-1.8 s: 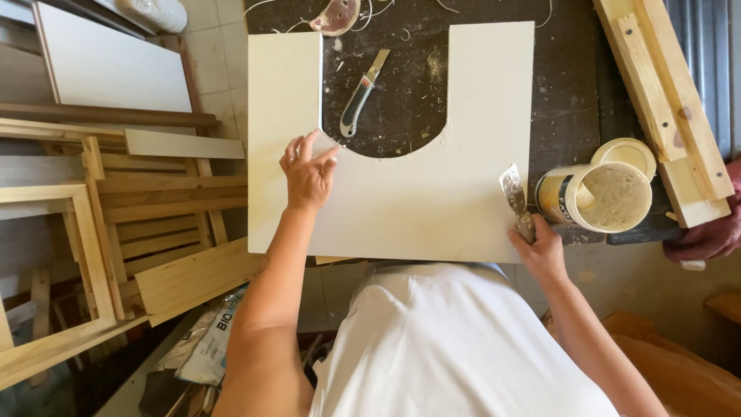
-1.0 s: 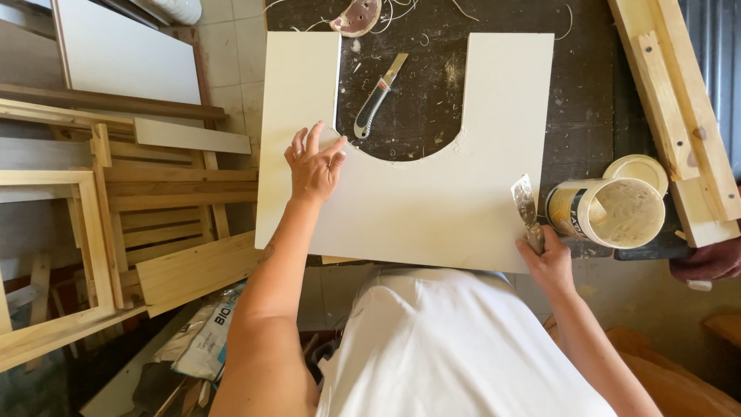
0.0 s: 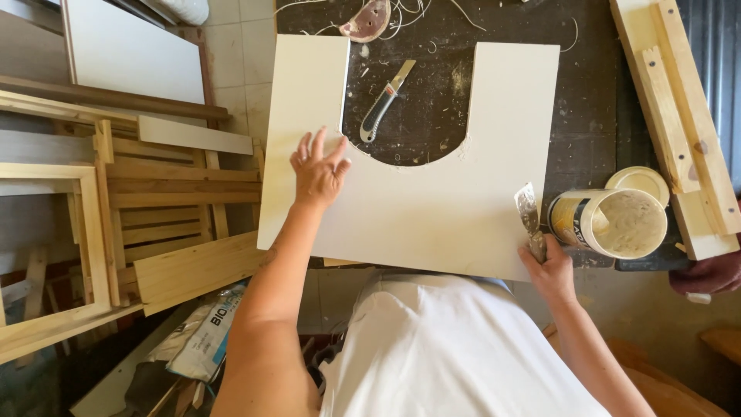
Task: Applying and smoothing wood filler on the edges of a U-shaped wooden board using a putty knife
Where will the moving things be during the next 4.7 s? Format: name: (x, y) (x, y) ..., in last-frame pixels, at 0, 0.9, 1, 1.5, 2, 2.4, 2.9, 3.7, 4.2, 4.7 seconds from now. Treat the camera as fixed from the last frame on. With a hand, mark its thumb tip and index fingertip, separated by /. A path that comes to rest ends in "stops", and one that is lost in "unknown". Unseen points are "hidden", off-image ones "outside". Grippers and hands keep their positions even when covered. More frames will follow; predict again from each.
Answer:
left hand: (347, 157)/(345, 139) (338, 129)/(339, 128) (339, 126)/(338, 122) (378, 125)/(380, 116) (453, 92)/(471, 65) (451, 87)/(468, 77) (438, 103)/(465, 94) (441, 126)/(462, 126) (451, 121)/(466, 126) (443, 83)/(472, 70)

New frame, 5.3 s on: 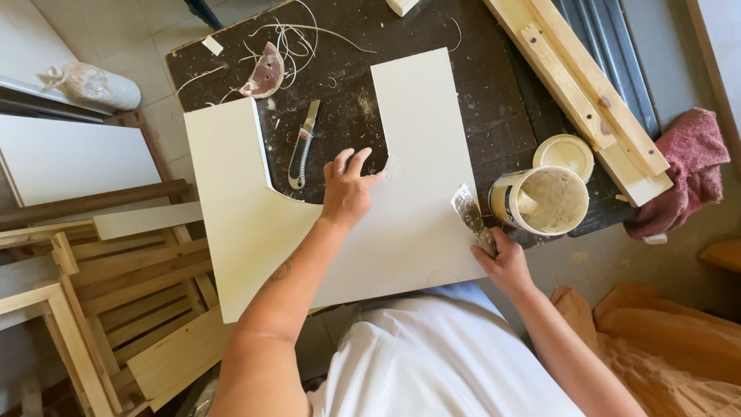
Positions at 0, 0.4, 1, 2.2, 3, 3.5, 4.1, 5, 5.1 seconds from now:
putty knife with wooden handle: (477, 225) (476, 221) (470, 235) (454, 246) (469, 251) (445, 245) (413, 231) stops
tub of wood filler: (540, 200) (540, 200) (540, 200) (543, 201) (542, 205) (546, 201) (531, 192) (580, 214) (577, 213)
round cream tub lid: (564, 158) (564, 158) (564, 158) (564, 158) (564, 158) (564, 158) (567, 160) (547, 202) (551, 200)
left hand: (363, 179)/(379, 176) (355, 189)/(370, 187) (428, 257)/(430, 244) (460, 251)/(468, 226) (468, 243)/(463, 263) (450, 255)/(458, 230) (426, 237)/(411, 214) (544, 248)/(557, 161) (540, 247)/(565, 163)
right hand: (477, 249)/(485, 241) (478, 247)/(485, 241) (467, 258)/(479, 258) (530, 234)/(584, 178) (531, 234)/(583, 178) (537, 232)/(589, 173) (561, 186)/(548, 143) (545, 246)/(600, 179) (549, 245)/(599, 181)

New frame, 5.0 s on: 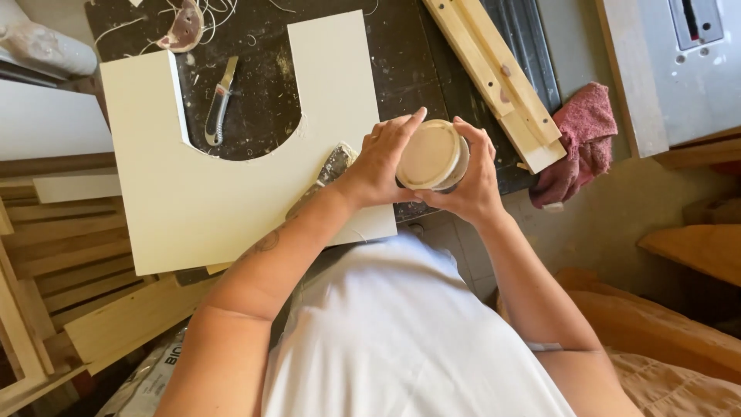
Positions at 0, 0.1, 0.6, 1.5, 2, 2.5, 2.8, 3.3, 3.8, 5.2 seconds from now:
tub of wood filler: (438, 159) (442, 160) (446, 160) (414, 153) (418, 156) (443, 167) (422, 159) (435, 166) (434, 166) outside
round cream tub lid: (427, 154) (436, 155) (443, 153) (428, 144) (432, 151) (449, 163) (427, 155) (430, 157) (441, 161) (401, 388)
left hand: (422, 198)/(423, 109) (424, 199)/(436, 114) (441, 201)/(448, 114) (501, 170)/(509, 107) (511, 183)/(515, 122) (505, 151)/(508, 90) (509, 166)/(516, 104) (473, 153)/(487, 125) (405, 142)/(413, 126) outside
right hand: (415, 192)/(458, 127) (425, 194)/(464, 131) (437, 198)/(464, 129) (437, 195)/(457, 143) (431, 185)/(445, 145) (437, 189)/(459, 148) (438, 194)/(451, 163) (444, 192)/(458, 154) (457, 162)/(447, 150) (399, 395)/(397, 389)

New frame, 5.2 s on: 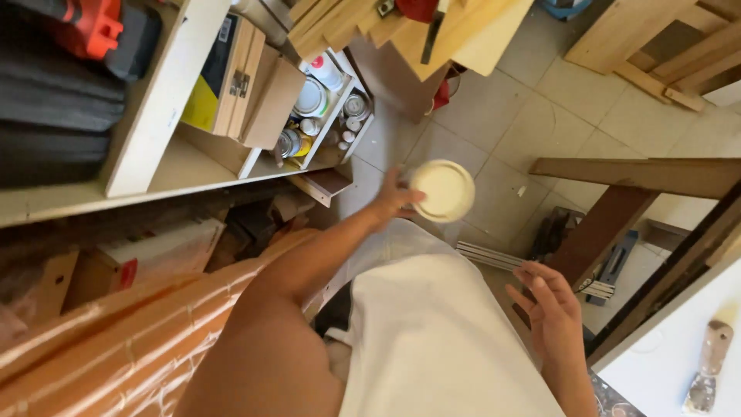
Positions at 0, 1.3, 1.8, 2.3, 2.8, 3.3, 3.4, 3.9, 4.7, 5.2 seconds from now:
putty knife with wooden handle: (709, 368) (709, 368) (709, 368) (722, 366) (696, 354) (674, 352) (679, 359) outside outside outside
left hand: (423, 195)/(406, 168) (329, 125)/(333, 121) (618, 240)/(642, 235) (699, 228)/(705, 228) (702, 246)/(694, 242) outside outside outside outside outside
right hand: (538, 278)/(528, 267) (490, 239)/(495, 235) (700, 200)/(695, 180) (675, 348)/(706, 349) (676, 323)/(702, 337) (658, 336)/(645, 355) (659, 342)/(647, 356) outside outside outside

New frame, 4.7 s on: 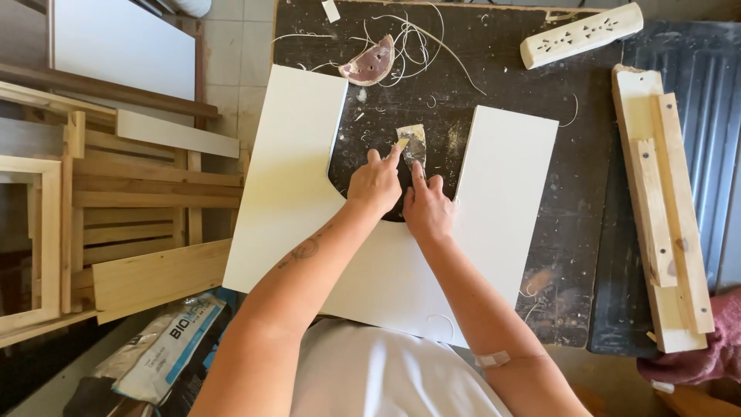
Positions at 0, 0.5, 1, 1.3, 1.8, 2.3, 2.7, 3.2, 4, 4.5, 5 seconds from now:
black and grey utility knife: (388, 162) (396, 159) (402, 164) (403, 165) (406, 157) (405, 161) (409, 162) (399, 161) (410, 158) (408, 154) (406, 148)
left hand: (394, 173)/(395, 150) (408, 163)/(401, 142) (413, 174)/(412, 150) (418, 170)/(413, 151) (422, 169)/(413, 143) (421, 171)/(416, 151) (424, 171)/(415, 150) (412, 167)/(410, 146) (423, 163)/(416, 144) (423, 164)/(418, 143) (423, 152)/(414, 135)
right hand: (411, 192)/(417, 165) (411, 190)/(415, 165) (412, 193)/(413, 167) (410, 197)/(414, 168) (411, 199)/(415, 176) (405, 202)/(415, 168) (410, 199)/(414, 176) (410, 191)/(415, 166) (410, 192)/(413, 172) (409, 192)/(414, 176) (408, 196)/(411, 184)

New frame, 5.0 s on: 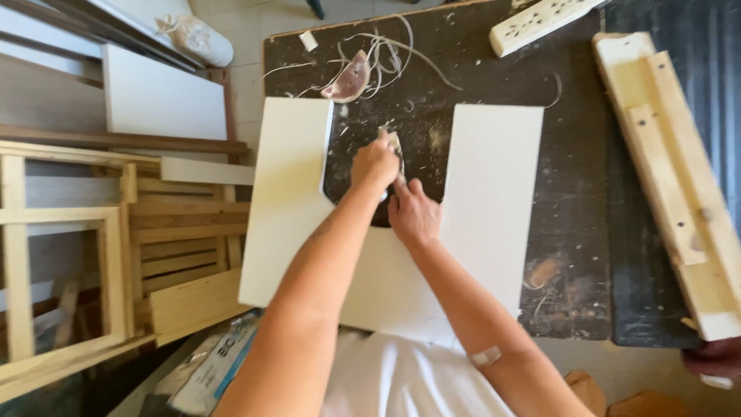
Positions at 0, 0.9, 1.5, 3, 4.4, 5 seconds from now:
black and grey utility knife: (381, 155) (389, 178) (381, 178) (381, 170) (385, 169) (394, 178)
left hand: (393, 156)/(387, 141) (401, 174)/(396, 158) (390, 173)/(392, 157) (390, 171)/(386, 154) (397, 169)/(392, 152) (406, 161)/(397, 149)
right hand: (394, 200)/(398, 188) (397, 204)/(399, 190) (396, 200)/(397, 174) (394, 201)/(396, 176) (393, 201)/(397, 190) (399, 211)/(401, 203)

